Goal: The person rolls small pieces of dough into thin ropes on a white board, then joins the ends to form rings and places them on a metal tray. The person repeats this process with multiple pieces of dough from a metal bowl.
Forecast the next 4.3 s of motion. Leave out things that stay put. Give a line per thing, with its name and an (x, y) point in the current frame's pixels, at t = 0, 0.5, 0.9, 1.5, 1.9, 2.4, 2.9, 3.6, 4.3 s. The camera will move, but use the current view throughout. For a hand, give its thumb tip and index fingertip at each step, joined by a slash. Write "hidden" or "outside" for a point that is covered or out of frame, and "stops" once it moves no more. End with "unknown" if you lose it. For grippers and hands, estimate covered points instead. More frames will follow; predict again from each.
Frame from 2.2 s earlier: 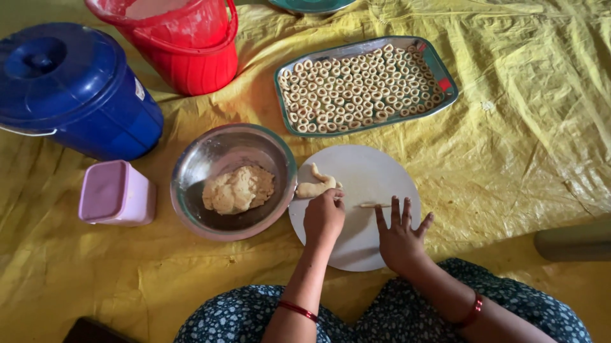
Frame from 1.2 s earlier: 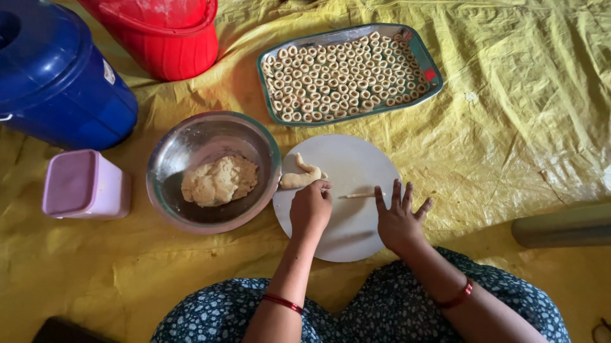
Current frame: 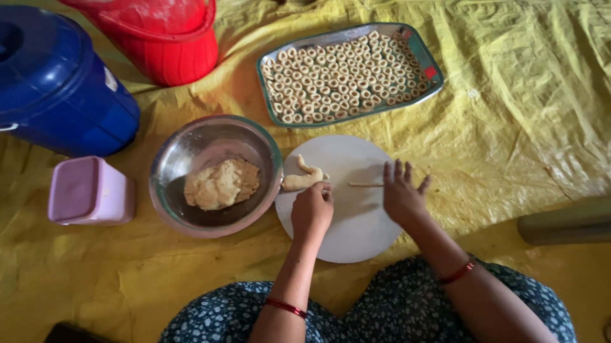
thin dough rope / ring: (368, 185) (368, 186) (346, 195) (340, 187) (346, 186) (349, 190) (347, 194) (344, 211) (340, 214)
left hand: (329, 193)/(330, 188) (358, 207)/(363, 208) (335, 194)/(339, 192) (341, 190)/(343, 187) (344, 186)/(347, 188) (344, 192)/(346, 191) (344, 201)/(335, 186) (342, 206)/(335, 192) (339, 212)/(333, 194)
right hand: (396, 187)/(389, 162) (383, 188)/(382, 182) (360, 203)/(359, 194) (357, 196)/(355, 186) (355, 196)/(353, 188) (354, 199)/(355, 177) (355, 196)/(349, 179) (355, 203)/(341, 195) (353, 209)/(345, 206)

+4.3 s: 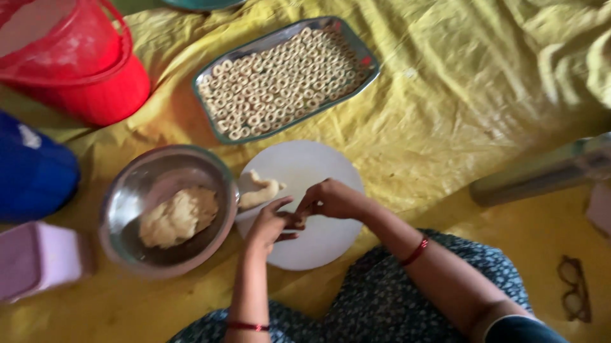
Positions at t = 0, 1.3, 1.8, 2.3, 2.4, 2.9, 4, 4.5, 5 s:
thin dough rope / ring: (299, 220) (294, 214) (298, 211) (300, 213) (302, 212) (293, 218) (292, 208) stops
left hand: (298, 218)/(292, 200) (288, 211)/(284, 197) (293, 210)/(288, 196) (294, 211)/(295, 198) (295, 210)/(298, 200) (297, 219)/(284, 201) (282, 205)/(283, 196) (285, 208)/(279, 195) (288, 206)/(284, 194)
right hand: (308, 214)/(300, 212) (298, 214)/(298, 211) (308, 185)/(300, 172) (316, 177)/(310, 166) (317, 177)/(311, 166) (315, 177)/(311, 167) (301, 207)/(293, 197) stops

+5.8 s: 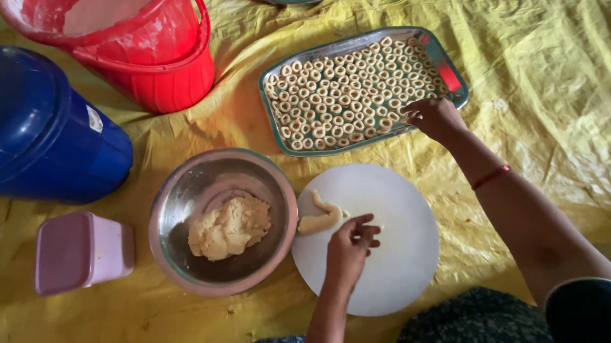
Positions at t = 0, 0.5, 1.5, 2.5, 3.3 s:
tiny dough scrap: (381, 227) (381, 227) (370, 234) (354, 217) hidden
left hand: (370, 231)/(373, 219) (369, 233)/(371, 220) (352, 231)/(354, 219) (313, 232)/(307, 218) (320, 230)/(317, 218)
right hand: (409, 120)/(404, 113) (401, 122)/(392, 118) (397, 247)/(388, 234) (360, 225)/(361, 224) (351, 236)/(350, 227)

